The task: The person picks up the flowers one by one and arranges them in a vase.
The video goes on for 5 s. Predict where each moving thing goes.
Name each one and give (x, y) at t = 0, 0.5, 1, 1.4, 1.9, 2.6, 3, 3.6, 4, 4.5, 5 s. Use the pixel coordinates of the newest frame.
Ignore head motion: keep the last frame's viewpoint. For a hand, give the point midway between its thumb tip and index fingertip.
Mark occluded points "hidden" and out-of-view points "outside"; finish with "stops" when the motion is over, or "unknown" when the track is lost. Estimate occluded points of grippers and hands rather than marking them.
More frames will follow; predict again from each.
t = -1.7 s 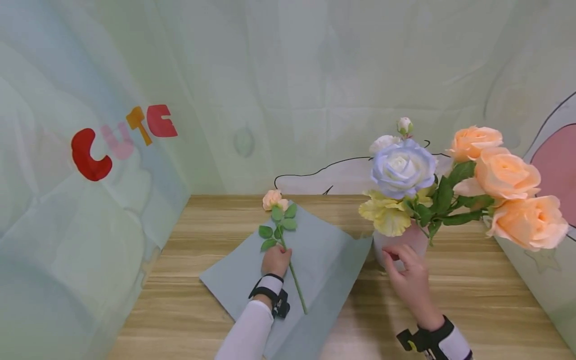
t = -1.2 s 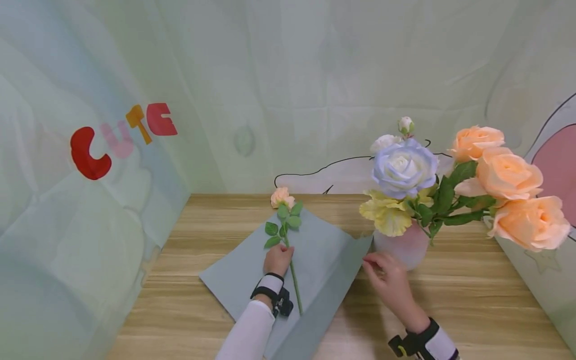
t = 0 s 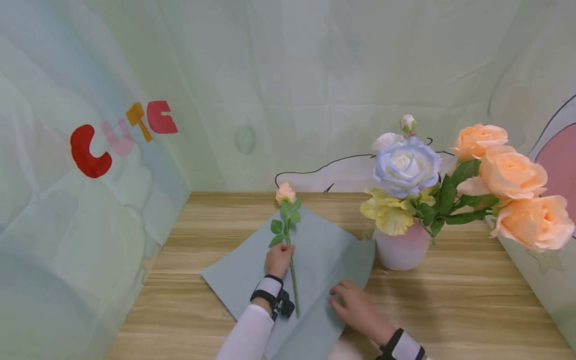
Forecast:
peach rose with leafy stem: (290, 236) (293, 236) (298, 235) (301, 232) (305, 231) (309, 228) (311, 227) (315, 222) (320, 215) (327, 207) (339, 198)
left hand: (282, 247) (286, 250) (290, 250) (293, 250) (298, 250) (304, 250) (306, 249) (310, 248) (315, 243) (323, 235) (335, 226)
right hand: (319, 295) (315, 297) (312, 291) (311, 289) (309, 285) (309, 282) (309, 283) (310, 282) (313, 278) (320, 272) (333, 265)

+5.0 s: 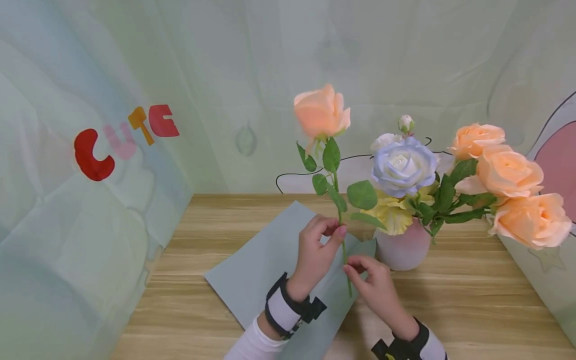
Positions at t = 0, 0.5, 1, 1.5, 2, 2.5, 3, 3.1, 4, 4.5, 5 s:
peach rose with leafy stem: (338, 198) (357, 188) (369, 180) (378, 173) (389, 165) (407, 150) (419, 140) (421, 138) (419, 150) (408, 158) (398, 168)
left hand: (334, 226) (349, 221) (361, 213) (373, 204) (382, 198) (394, 183) (404, 169) (405, 168) (405, 171) (399, 172) (393, 179)
right hand: (333, 265) (345, 256) (359, 246) (372, 235) (385, 223) (396, 210) (402, 198) (401, 197) (399, 206) stops

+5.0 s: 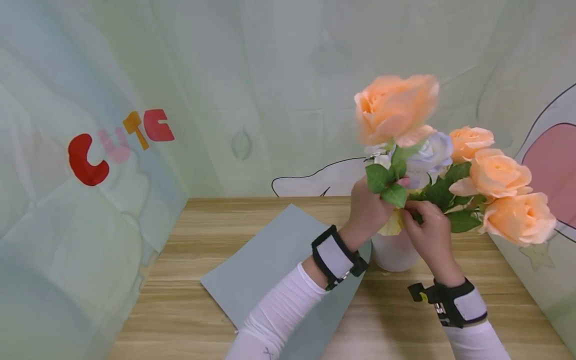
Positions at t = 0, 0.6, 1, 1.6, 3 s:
peach rose with leafy stem: (394, 170) (393, 175) (396, 183) (394, 192) (394, 192)
left hand: (389, 181) (387, 186) (388, 196) (379, 201) (383, 191)

